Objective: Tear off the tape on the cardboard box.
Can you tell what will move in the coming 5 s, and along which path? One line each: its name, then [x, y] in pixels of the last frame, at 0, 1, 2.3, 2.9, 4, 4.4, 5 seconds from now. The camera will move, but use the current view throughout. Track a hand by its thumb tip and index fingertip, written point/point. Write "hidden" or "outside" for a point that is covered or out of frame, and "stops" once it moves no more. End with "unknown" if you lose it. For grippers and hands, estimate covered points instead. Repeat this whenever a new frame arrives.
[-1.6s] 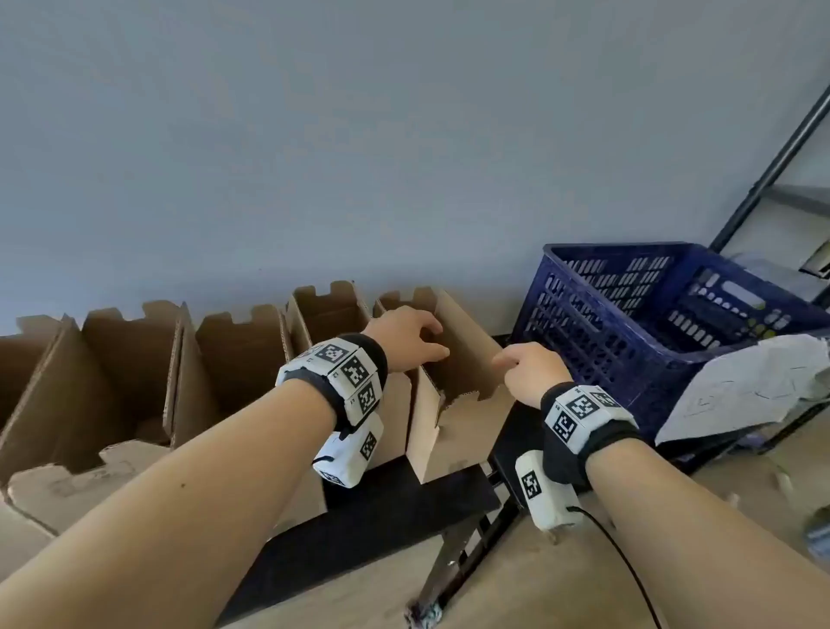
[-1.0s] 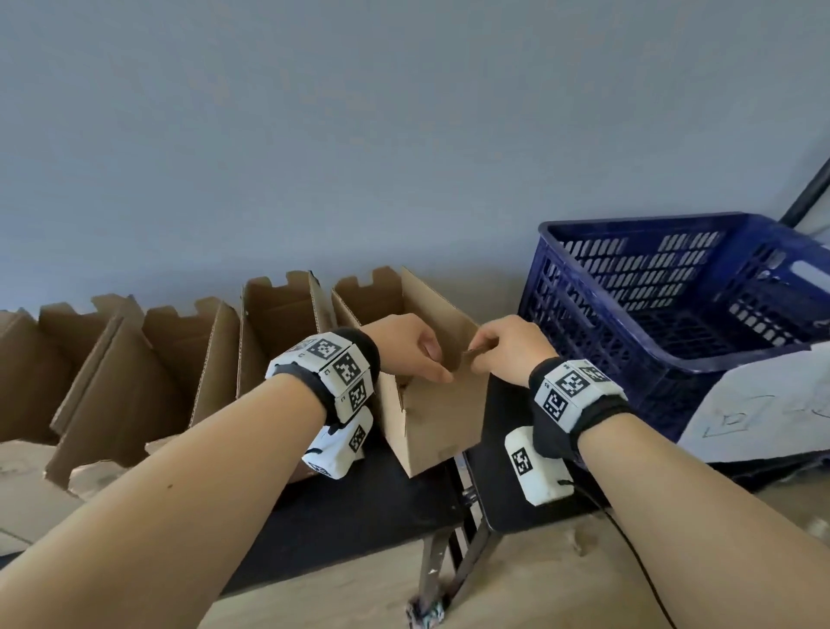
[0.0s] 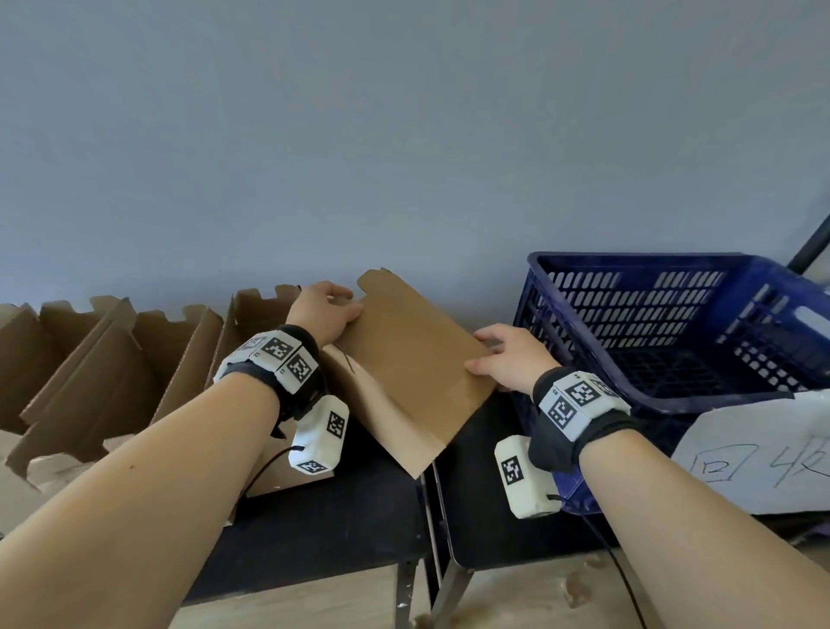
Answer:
brown cardboard box: [405, 370] [385, 366] stops
left hand: [362, 303]/[350, 290] [386, 343]/[399, 318] [395, 345]/[407, 321] [394, 343]/[406, 320] stops
right hand: [460, 364]/[467, 337] [418, 349]/[411, 346] [418, 350]/[421, 350] [424, 342]/[418, 344] [420, 335]/[417, 333] [419, 345]/[420, 343] [420, 339]/[415, 345]

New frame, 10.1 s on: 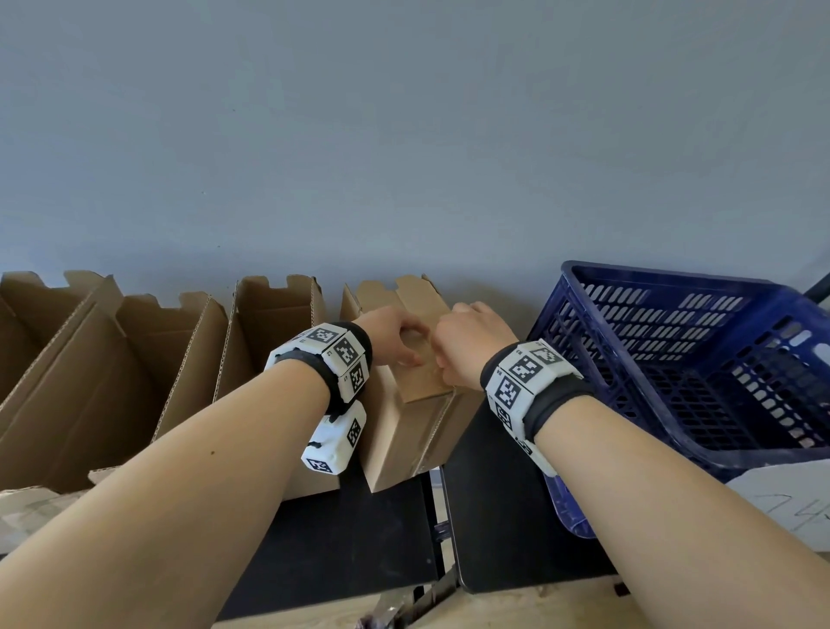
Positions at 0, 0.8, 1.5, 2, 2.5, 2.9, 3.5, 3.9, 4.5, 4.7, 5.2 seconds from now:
right hand: [440, 357]/[435, 354] [443, 344]/[440, 348] [439, 366]/[443, 372] [430, 377]/[462, 376] [474, 379]/[472, 374] [453, 370]/[448, 368] [460, 355]/[452, 356] [451, 342]/[441, 342] [457, 368]/[459, 364] [455, 371]/[459, 369] [454, 359]/[443, 366]

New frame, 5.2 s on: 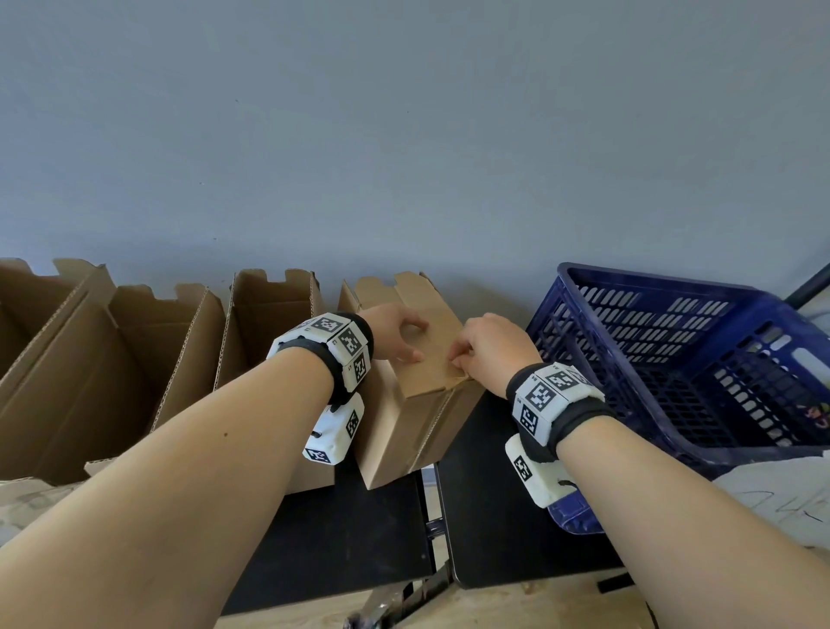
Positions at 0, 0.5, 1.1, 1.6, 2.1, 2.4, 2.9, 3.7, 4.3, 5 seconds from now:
brown cardboard box: [407, 383] [410, 380] [414, 382] [413, 382] [412, 383] [414, 384] [417, 378] [435, 405] [427, 399] [458, 400]
strip of packing tape: [431, 428] [431, 428] [431, 428] [446, 415] [441, 417] [444, 420] [467, 385] [471, 330] [453, 346] [469, 346]
left hand: [420, 356]/[424, 322] [421, 357]/[425, 322] [422, 357]/[425, 322] [421, 355]/[425, 322] [419, 355]/[423, 321] [422, 358]/[427, 324] [446, 348]/[448, 310] [471, 356]/[465, 309] [439, 353]/[433, 320] [425, 401]/[477, 307]
right hand: [454, 357]/[442, 363] [464, 354]/[455, 360] [480, 345]/[456, 341] [468, 390]/[468, 394] [454, 412]/[465, 402] [456, 414]/[461, 413] [484, 374]/[491, 369] [476, 329]/[475, 316] [470, 350]/[472, 335] [497, 365]/[478, 354]

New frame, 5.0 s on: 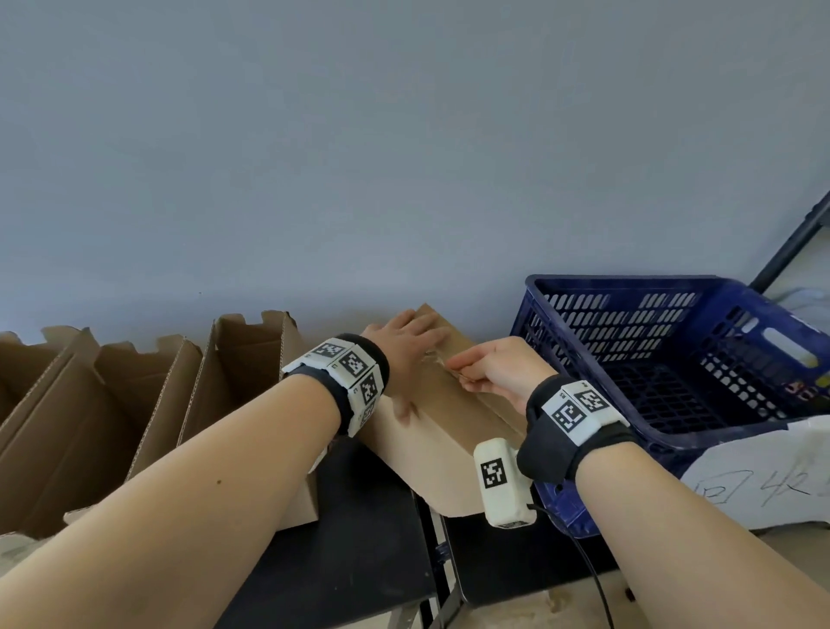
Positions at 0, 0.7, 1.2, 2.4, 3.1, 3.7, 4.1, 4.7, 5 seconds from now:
brown cardboard box: [438, 418] [480, 461] [477, 464] [485, 476] [495, 470] [478, 463] [443, 445] stops
strip of packing tape: [444, 364] [490, 395] [502, 405] [514, 419] [569, 464] [550, 460] [507, 443] [534, 470] [550, 491]
left hand: [406, 422]/[446, 328] [420, 443]/[457, 357] [454, 456]/[484, 366] [503, 427]/[535, 396] [488, 417]/[521, 384] [476, 398]/[509, 388] [502, 418]/[499, 382] [503, 420]/[502, 386] [512, 433]/[504, 389]
right hand: [469, 380]/[450, 371] [518, 389]/[489, 389] [521, 395]/[501, 395] [510, 406]/[510, 415] [613, 483]/[632, 489] [579, 430]/[580, 467] [504, 444]/[518, 453] [555, 490]/[548, 484] [583, 521]/[571, 518]

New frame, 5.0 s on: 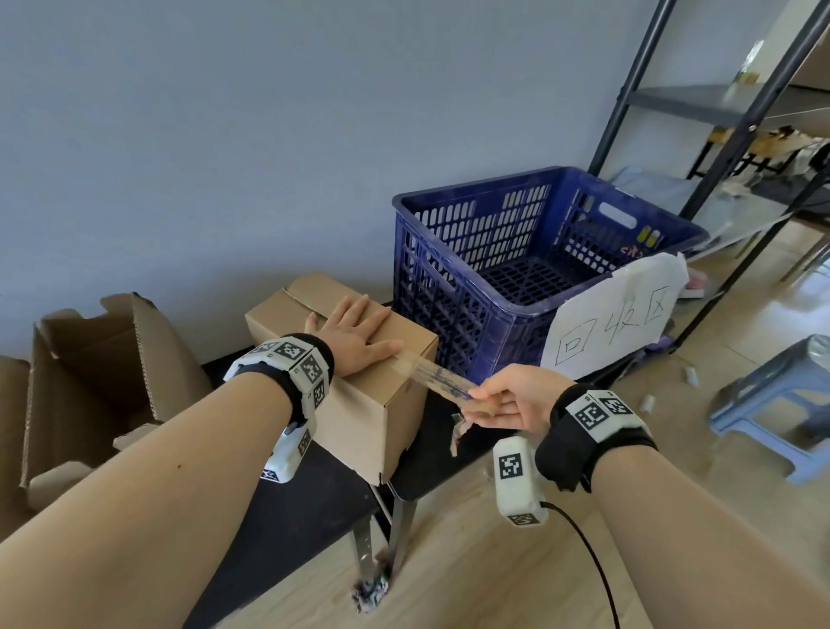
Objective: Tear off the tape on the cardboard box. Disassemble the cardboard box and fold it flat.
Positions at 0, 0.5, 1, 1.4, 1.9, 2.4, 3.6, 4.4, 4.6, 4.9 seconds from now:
brown cardboard box: [350, 379] [351, 379] [346, 382] [342, 381] [346, 382] [362, 381] [330, 383] [330, 383] [330, 383] [345, 375]
strip of packing tape: [444, 384] [468, 407] [480, 416] [417, 413] [453, 456] [468, 370] [224, 545] [225, 522] [248, 516] hidden
left hand: [401, 345]/[388, 309] [414, 358]/[393, 309] [416, 371]/[391, 313] [418, 375]/[390, 313] [412, 389]/[391, 311] [429, 339]/[392, 315] [183, 545]/[185, 540] [243, 485]/[256, 479] [242, 382]/[256, 376] [290, 334]/[246, 319]
right hand: [470, 397]/[463, 399] [496, 431]/[501, 438] [543, 434]/[552, 459] [417, 383]/[420, 375] [448, 403]/[426, 386] [472, 364]/[481, 351] [255, 497]/[244, 487] [234, 404]/[224, 412] [315, 302]/[303, 301] [380, 327]/[371, 308]

